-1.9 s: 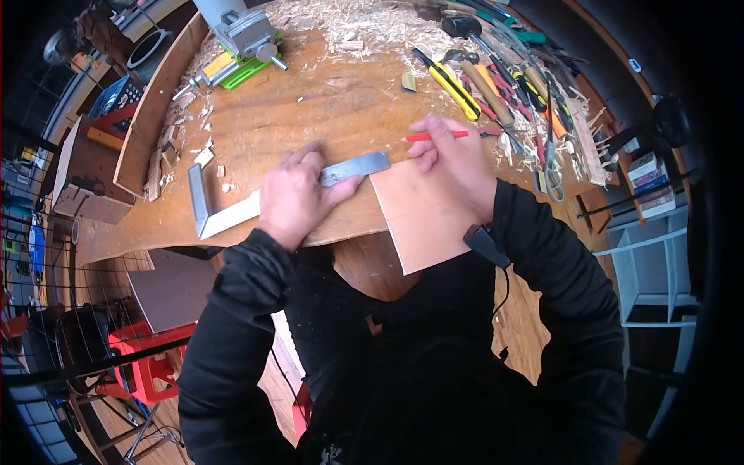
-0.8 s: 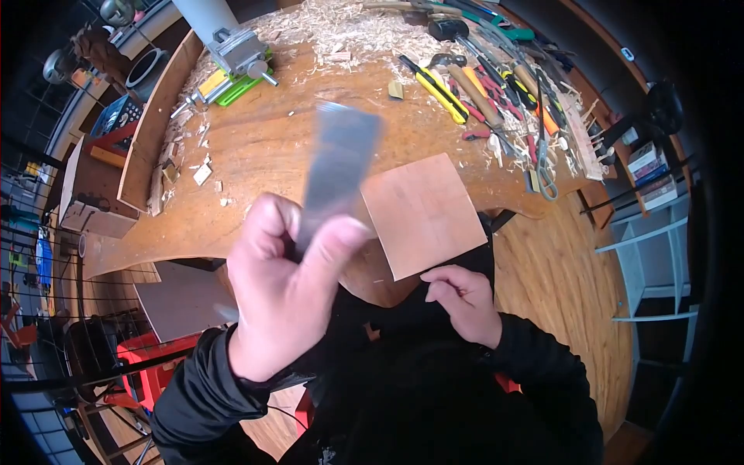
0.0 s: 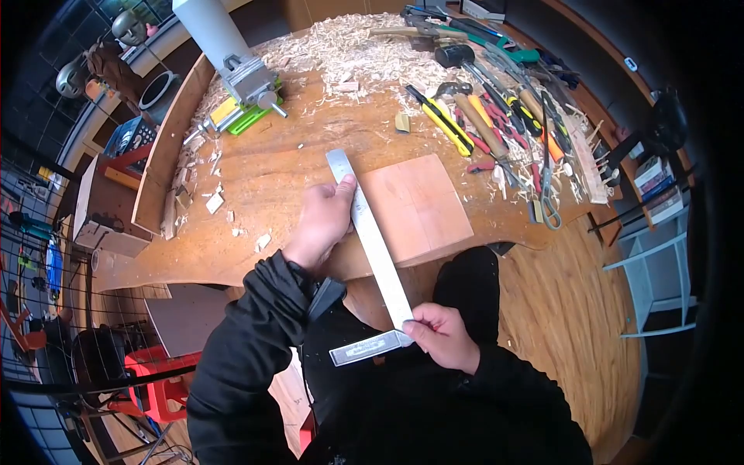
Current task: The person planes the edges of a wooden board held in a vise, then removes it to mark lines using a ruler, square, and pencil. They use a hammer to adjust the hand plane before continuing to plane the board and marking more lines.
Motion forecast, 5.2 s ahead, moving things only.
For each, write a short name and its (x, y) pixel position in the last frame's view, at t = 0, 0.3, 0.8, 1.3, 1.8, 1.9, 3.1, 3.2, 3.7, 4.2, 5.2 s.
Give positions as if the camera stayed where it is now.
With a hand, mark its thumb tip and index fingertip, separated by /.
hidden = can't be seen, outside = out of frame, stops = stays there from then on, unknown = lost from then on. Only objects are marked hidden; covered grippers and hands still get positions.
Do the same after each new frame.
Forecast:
steel try square: (379, 256) (392, 248) (392, 245) (391, 243) (392, 244) stops
left hand: (349, 175)/(351, 205) (373, 206)/(352, 173) (381, 227)/(363, 175) stops
right hand: (405, 326)/(401, 332) (413, 314)/(408, 320) stops

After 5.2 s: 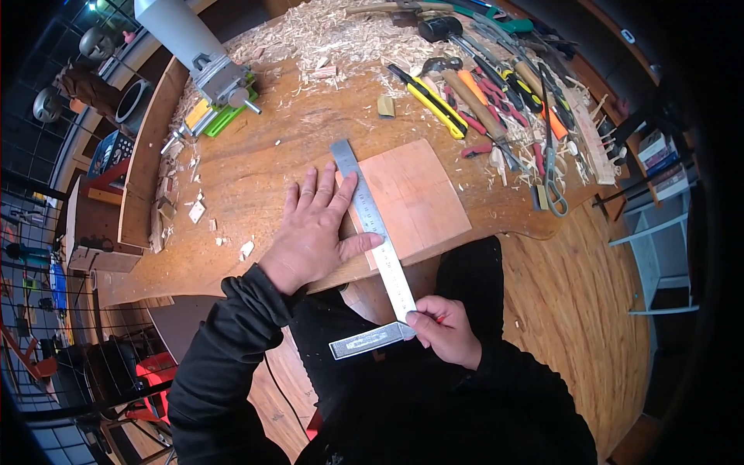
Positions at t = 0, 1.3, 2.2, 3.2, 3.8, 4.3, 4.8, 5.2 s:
steel try square: (384, 249) hidden hidden hidden (384, 248) (414, 238) (445, 226) (435, 234)
red pencil: hidden (386, 149) (414, 201) (432, 235) (374, 116) hidden hidden hidden
right hand: (408, 316)/(405, 323) (367, 151)/(368, 158) (394, 208)/(396, 213) (409, 246)/(408, 251) (352, 126)/(357, 142) (409, 284)/(413, 291) (447, 276)/(441, 279) (445, 281)/(440, 282)

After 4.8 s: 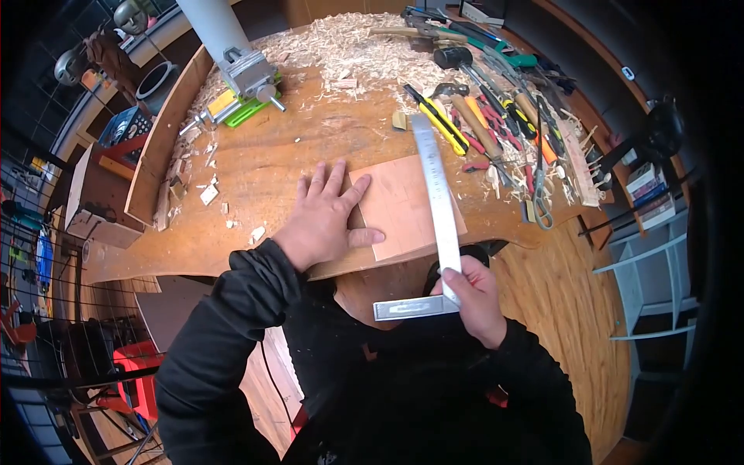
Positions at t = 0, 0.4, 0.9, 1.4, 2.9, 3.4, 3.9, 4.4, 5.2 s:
steel try square: (445, 227) (435, 234) (438, 238) stops

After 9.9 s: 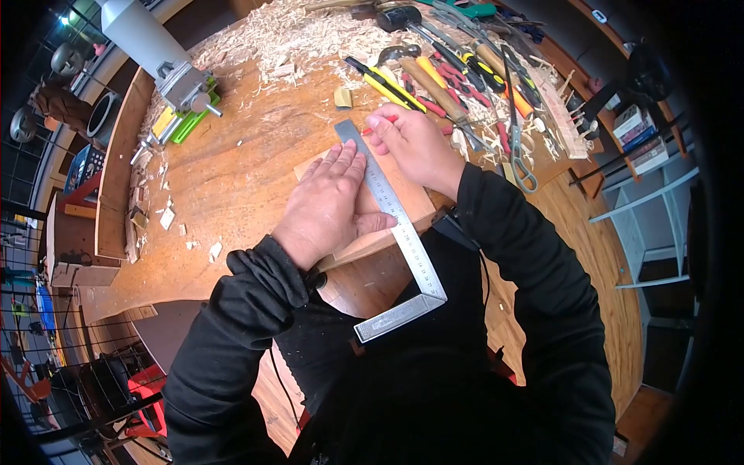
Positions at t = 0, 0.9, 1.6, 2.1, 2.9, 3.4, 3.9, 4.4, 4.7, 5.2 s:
steel try square: hidden (402, 230) (402, 228) (403, 229) (402, 224) (455, 206) (434, 218) (357, 239) (348, 247) (332, 259)
red pencil: (385, 122) (426, 188) (434, 197) (408, 181) (442, 253) (485, 244) (470, 262) (407, 282) (398, 282) (397, 288)
square thin wooden board: (369, 195) (369, 195) (369, 195) (369, 195) (369, 195) (356, 197) (357, 180) (361, 192) stops
right hand: (370, 121)/(369, 131) (414, 182)/(416, 198) (423, 181)/(424, 205) (391, 161)/(403, 182) (414, 259)/(415, 259) (461, 241)/(457, 241) (446, 261)/(442, 262) (380, 283)/(377, 284) (370, 285)/(367, 285) (374, 297)/(371, 297)

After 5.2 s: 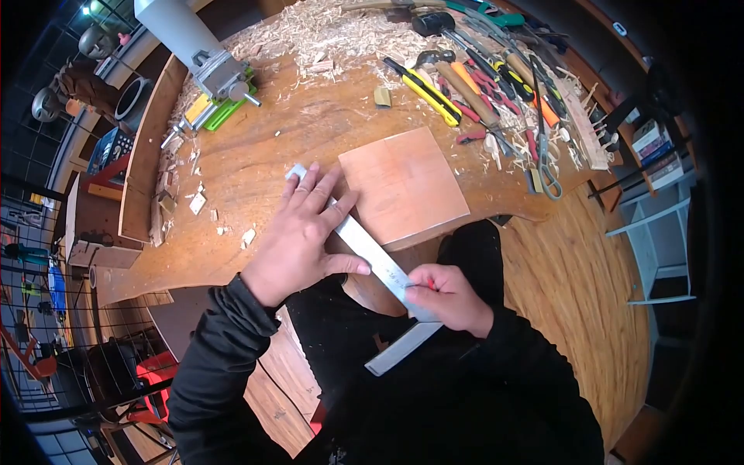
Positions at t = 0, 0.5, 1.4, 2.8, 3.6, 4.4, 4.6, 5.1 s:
steel try square: (370, 251) (356, 239) (321, 253) (299, 260) stops
red pencil: (429, 282) (440, 263) (460, 228) (462, 229) (462, 231) (462, 221) (463, 218) (428, 226)
left hand: (363, 266)/(354, 192) (350, 214)/(303, 172) (345, 252)/(337, 229) (357, 257)/(343, 241) (358, 253)/(350, 233) stops
right hand: (407, 291)/(403, 291) (365, 306)/(368, 301) (439, 233)/(440, 201) (439, 233)/(441, 203) (440, 232)/(441, 203) (462, 199)/(455, 195) (467, 183)/(450, 207) (409, 213)/(411, 233)

